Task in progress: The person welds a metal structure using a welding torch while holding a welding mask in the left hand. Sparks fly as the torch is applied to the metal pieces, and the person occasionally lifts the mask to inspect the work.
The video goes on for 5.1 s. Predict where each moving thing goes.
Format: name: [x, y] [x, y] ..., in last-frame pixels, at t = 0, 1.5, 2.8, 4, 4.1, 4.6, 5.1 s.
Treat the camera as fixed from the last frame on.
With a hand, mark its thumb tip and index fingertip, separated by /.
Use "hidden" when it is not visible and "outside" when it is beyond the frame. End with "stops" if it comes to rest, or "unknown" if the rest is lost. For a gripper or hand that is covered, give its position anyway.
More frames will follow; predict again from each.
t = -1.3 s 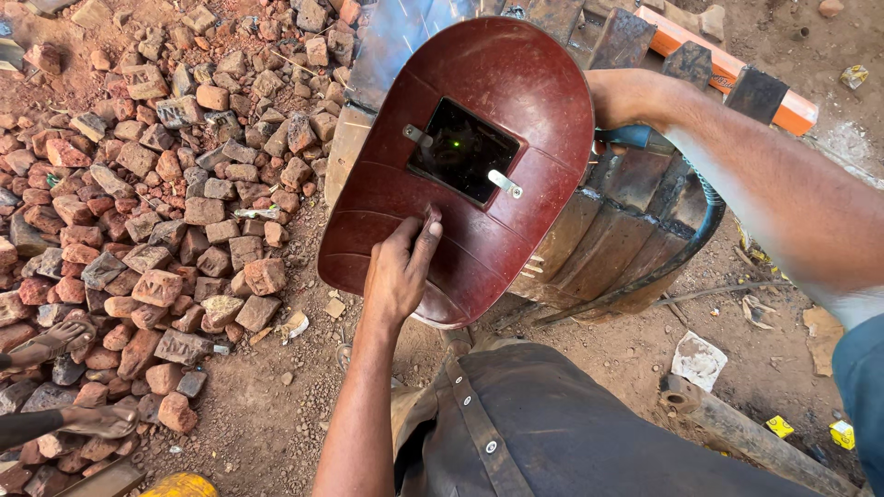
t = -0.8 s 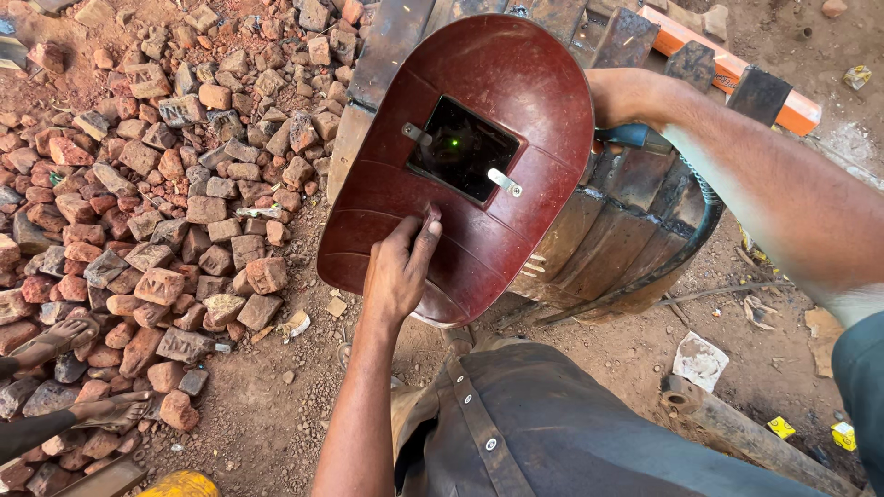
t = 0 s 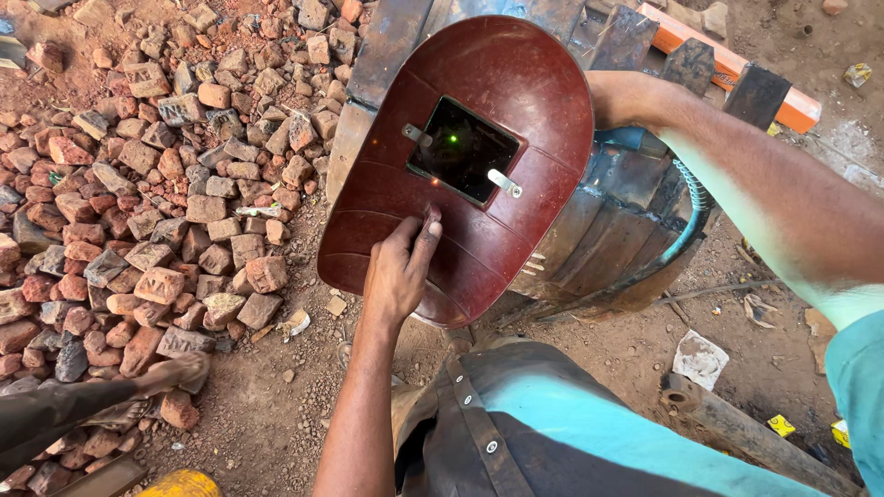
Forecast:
dark red handheld welding mask: [460, 168] [333, 184] [426, 162] [491, 176] stops
left hand: [436, 222]/[433, 236] [357, 235]/[375, 257] [427, 219]/[423, 231] [485, 223]/[476, 241] stops
right hand: [559, 121]/[563, 134] [607, 122]/[593, 144] [599, 121]/[586, 136] [599, 112]/[577, 122] [599, 112]/[576, 120] [591, 110]/[573, 126] [583, 106]/[575, 134]

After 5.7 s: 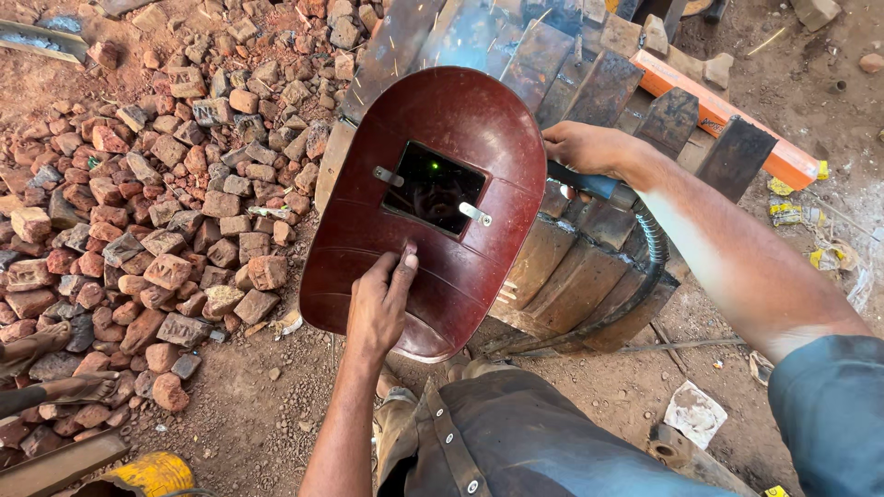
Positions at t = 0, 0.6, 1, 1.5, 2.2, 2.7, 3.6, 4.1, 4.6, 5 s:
dark red handheld welding mask: [425, 211] [424, 214] [408, 210] [241, 420] [197, 377] [220, 233] [290, 133] [329, 143] [395, 205] [396, 202]
blue-handled welding torch: [564, 174] [560, 174] [557, 180] [588, 215] [455, 294] [456, 304] [431, 297] [429, 293] [418, 316] [415, 314]
left hand: [412, 255]/[410, 266] [412, 256]/[411, 268] [396, 254]/[386, 255] [273, 398]/[289, 396] [235, 348]/[247, 366] [223, 256]/[245, 276] [286, 164]/[292, 186] [312, 173]/[327, 194] [361, 221]/[363, 241] [361, 221]/[365, 238]
right hand: [531, 144]/[522, 164] [522, 144]/[517, 163] [527, 151]/[520, 163] [616, 196]/[579, 193] [470, 280]/[450, 280] [470, 291]/[452, 299] [444, 276]/[430, 291] [442, 272]/[431, 290] [434, 274]/[416, 297] [434, 271]/[418, 295]

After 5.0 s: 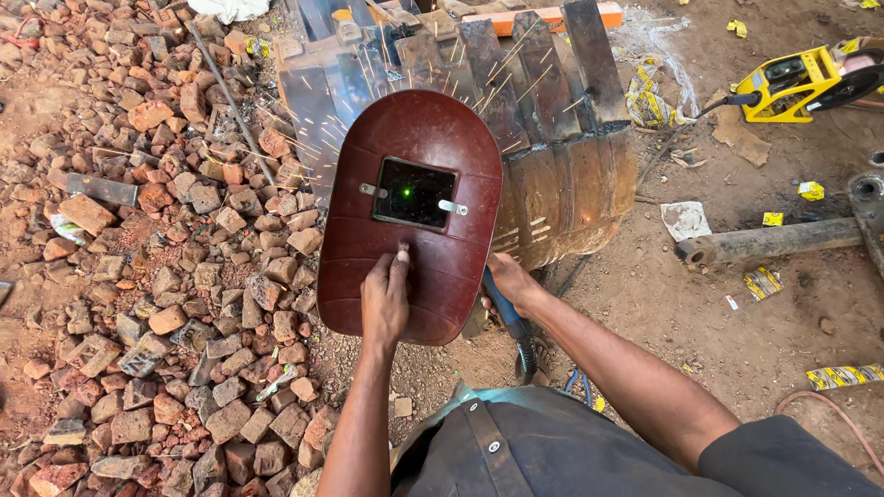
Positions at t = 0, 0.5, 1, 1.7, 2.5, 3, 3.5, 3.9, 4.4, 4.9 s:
dark red handheld welding mask: [410, 215] [410, 216] [408, 215] [407, 218] [273, 219] [323, 209] [401, 213] stops
blue-handled welding torch: [493, 289] [495, 290] [494, 286] [492, 290] [491, 273] [476, 277] [485, 293] stops
left hand: [401, 253]/[408, 269] [401, 252]/[410, 270] [398, 253]/[406, 271] [397, 255]/[406, 276] [292, 258]/[315, 273] [331, 253]/[350, 268] [391, 254]/[400, 268] stops

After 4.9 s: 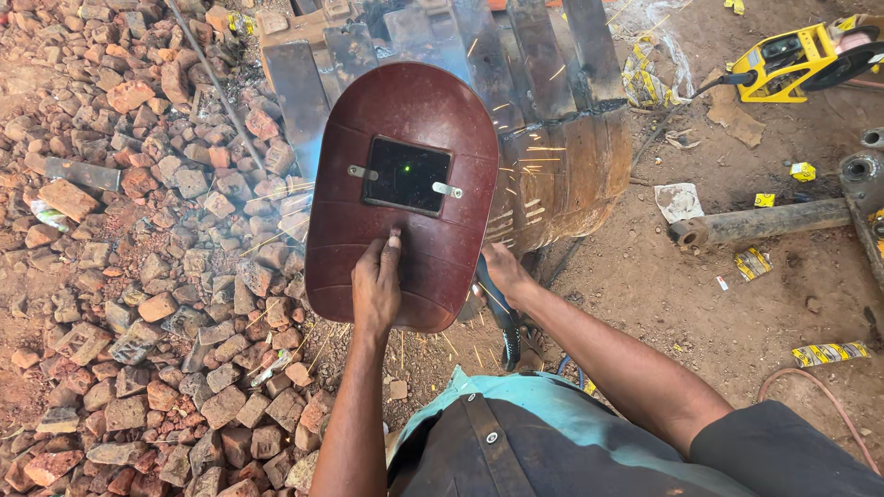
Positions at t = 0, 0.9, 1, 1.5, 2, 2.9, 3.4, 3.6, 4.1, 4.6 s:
dark red handheld welding mask: [402, 197] [401, 197] [394, 199] [315, 439] [409, 493] [326, 321] [307, 243] [340, 217] [413, 198] [412, 200]
blue-handled welding torch: [486, 279] [486, 278] [483, 275] [565, 280] [566, 261] [532, 205] [509, 217] [502, 220] [511, 229] [510, 230]
left hand: [393, 237]/[399, 252] [390, 238]/[398, 256] [384, 241]/[396, 258] [347, 410]/[370, 406] [377, 448]/[401, 437] [348, 333]/[377, 340] [334, 277]/[354, 277] [356, 257]/[374, 263] [418, 235]/[420, 252] [416, 236]/[421, 253]
right hand: [476, 234]/[468, 269] [479, 233]/[469, 266] [481, 233]/[471, 267] [583, 255]/[552, 276] [575, 249]/[535, 251] [529, 178]/[519, 213] [503, 190]/[504, 224] [496, 194]/[500, 227] stops

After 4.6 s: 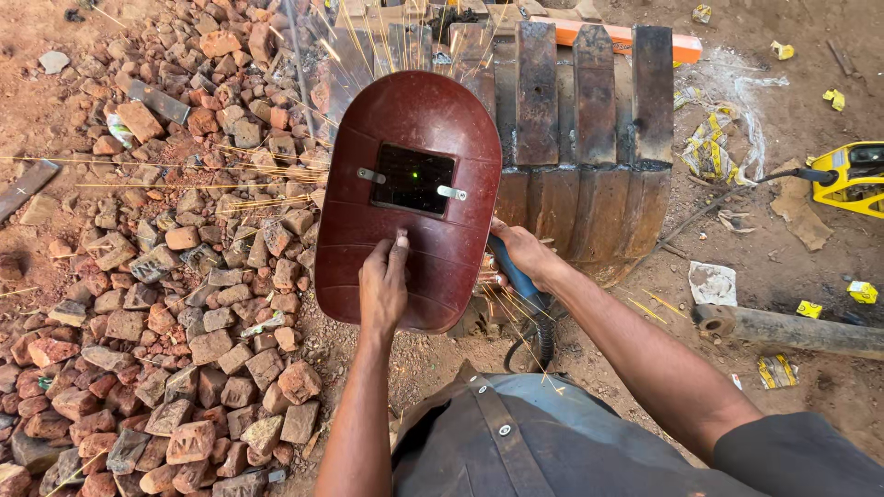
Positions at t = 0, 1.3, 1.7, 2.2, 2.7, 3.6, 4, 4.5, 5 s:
dark red handheld welding mask: [409, 202] [267, 232] [282, 202] [306, 200] [359, 199] [436, 200] [436, 199] [439, 195] [435, 201]
blue-handled welding torch: [501, 255] [557, 230] [569, 225] [543, 227] [531, 227] [535, 233] stops
left hand: [401, 236]/[407, 255] [286, 261]/[316, 281] [332, 252]/[355, 272] [331, 247]/[352, 266] [363, 242]/[380, 254] [429, 235]/[430, 256] stops
right hand: [492, 214]/[487, 251] [568, 207]/[544, 228] [566, 212]/[555, 212] [539, 217]/[529, 221] [523, 215]/[516, 219] stops

